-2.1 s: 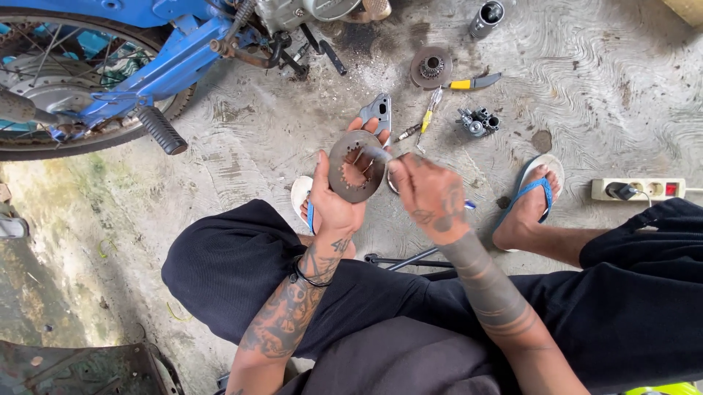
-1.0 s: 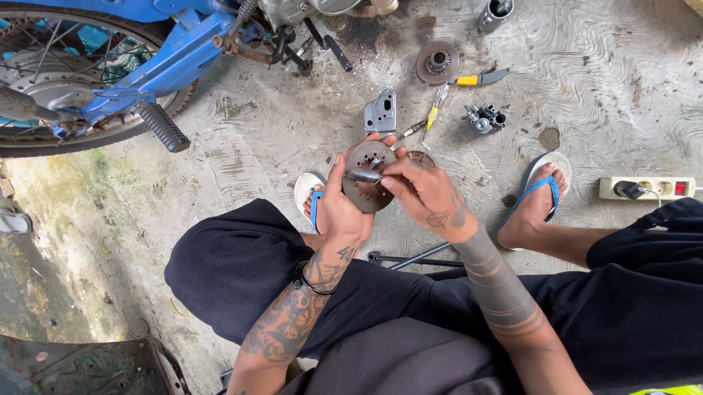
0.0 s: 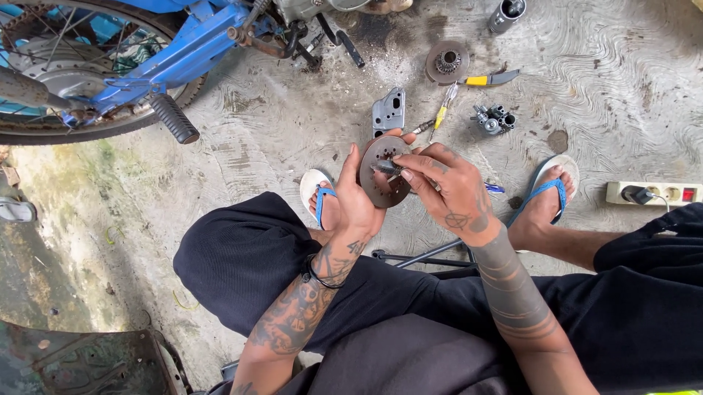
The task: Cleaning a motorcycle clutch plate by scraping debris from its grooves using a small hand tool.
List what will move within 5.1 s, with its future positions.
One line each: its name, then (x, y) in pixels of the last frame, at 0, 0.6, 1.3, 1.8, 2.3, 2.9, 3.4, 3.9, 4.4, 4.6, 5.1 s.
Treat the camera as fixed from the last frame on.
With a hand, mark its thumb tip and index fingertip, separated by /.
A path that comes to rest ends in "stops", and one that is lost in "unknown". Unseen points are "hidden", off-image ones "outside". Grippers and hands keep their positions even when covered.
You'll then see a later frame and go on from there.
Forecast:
toothed metal clutch plate: (387, 171) (391, 172) (393, 174) (395, 176) (398, 178) (391, 176) (392, 176) (393, 177) (387, 175) (389, 174) (372, 164)
blue-handled toothbrush: (437, 178) (450, 179) (449, 180) (448, 179) (447, 179) (441, 181) (431, 190) (461, 166) (440, 179) (438, 179) (442, 184)
left hand: (353, 145)/(396, 130) (362, 147)/(400, 130) (366, 147)/(402, 132) (368, 149)/(403, 135) (368, 148)/(408, 138) (365, 150)/(397, 138) (364, 145)/(404, 134) (363, 147)/(400, 140) (362, 147)/(401, 134) (363, 145)/(403, 132) (336, 138)/(377, 121)
right hand: (407, 168)/(396, 161) (413, 169)/(402, 164) (410, 170)/(399, 164) (409, 169)/(398, 167) (410, 168)/(399, 166) (404, 172)/(395, 171) (403, 186)/(391, 178) (421, 157)/(419, 147) (404, 175)/(396, 164) (405, 173)/(398, 163) (400, 184)/(393, 182)

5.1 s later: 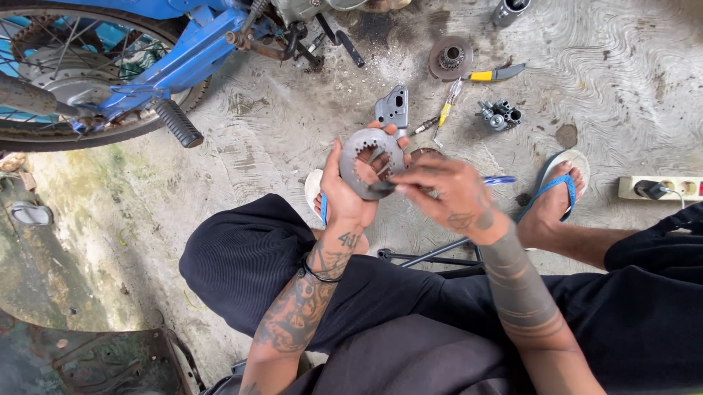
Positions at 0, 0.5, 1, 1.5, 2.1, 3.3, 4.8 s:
toothed metal clutch plate: (371, 163) (368, 163) (390, 176) (383, 169) (385, 172) (387, 177) (392, 170)
blue-handled toothbrush: (442, 183) (465, 167) (447, 170) (465, 164) (465, 164) (425, 187) (474, 153)
left hand: (335, 139)/(375, 120) (329, 137)/(373, 117) (357, 151)/(398, 135) (345, 141)/(388, 123) (347, 147)/(389, 130) (355, 145)/(407, 133) (349, 127)/(399, 135)
right hand: (399, 184)/(391, 182) (419, 168)/(414, 169) (405, 163)/(401, 158) (423, 151)/(420, 144) (420, 153)/(420, 144) (389, 175)/(385, 164) (431, 138)/(424, 128)

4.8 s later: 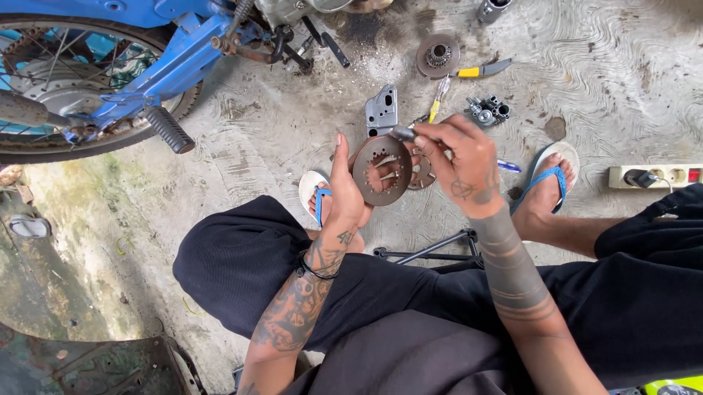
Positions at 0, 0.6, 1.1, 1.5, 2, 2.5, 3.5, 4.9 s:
toothed metal clutch plate: (382, 170) (368, 155) (338, 158) (344, 172) (416, 180) (410, 185) (431, 140) (457, 98)
blue-handled toothbrush: (456, 150) (443, 194) (466, 308) (466, 250) (540, 205) (528, 165) stops
yellow hook-blade cutter: (483, 69) (483, 69) (483, 69) (483, 69) (483, 69) (540, 72) (600, 39) (588, 65)
left hand: (338, 130)/(388, 135) (326, 130)/(369, 108) (286, 139)/(329, 107) (290, 152)/(343, 118) (396, 165)/(415, 139) (394, 175)/(403, 168) (420, 118)/(421, 110) (445, 62)/(447, 52)
right hand: (419, 137)/(412, 127) (399, 178)/(393, 172) (445, 153)/(440, 148) (474, 118)/(472, 108) (512, 198)/(511, 193) (546, 82)/(536, 66) (586, 42)/(566, 37) (526, 100)/(545, 92)

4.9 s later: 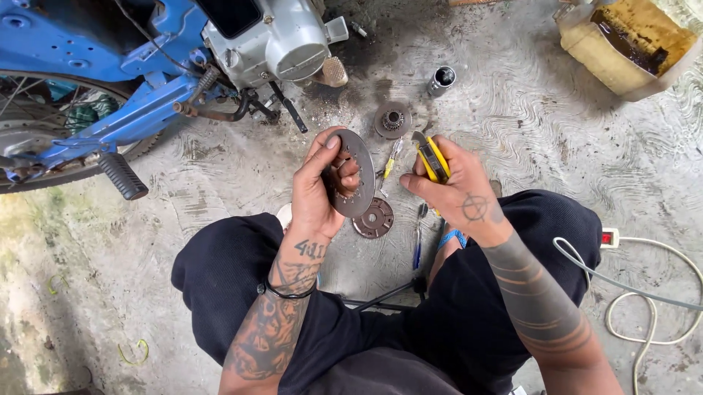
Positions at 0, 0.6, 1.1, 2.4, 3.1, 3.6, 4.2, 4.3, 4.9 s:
toothed metal clutch plate: (347, 172) (350, 164) (351, 169) (357, 199) (274, 160) (356, 206) (368, 214) stops
yellow hook-blade cutter: (435, 162) (437, 167) (449, 165) (448, 159) (485, 138) (421, 191) (400, 210) (402, 210) (404, 200)
left hand: (332, 139)/(338, 129) (337, 131)/(341, 123) (337, 137)/(341, 128) (359, 171)/(373, 146) (273, 141)/(268, 133) (344, 172)/(359, 168) (362, 183)/(373, 174) stops
right hand: (406, 181)/(421, 175) (411, 181)/(411, 154) (414, 170)/(421, 167) (413, 177)/(423, 141) (479, 126)/(481, 110) (420, 171)/(402, 168) (397, 191)/(376, 167) stops

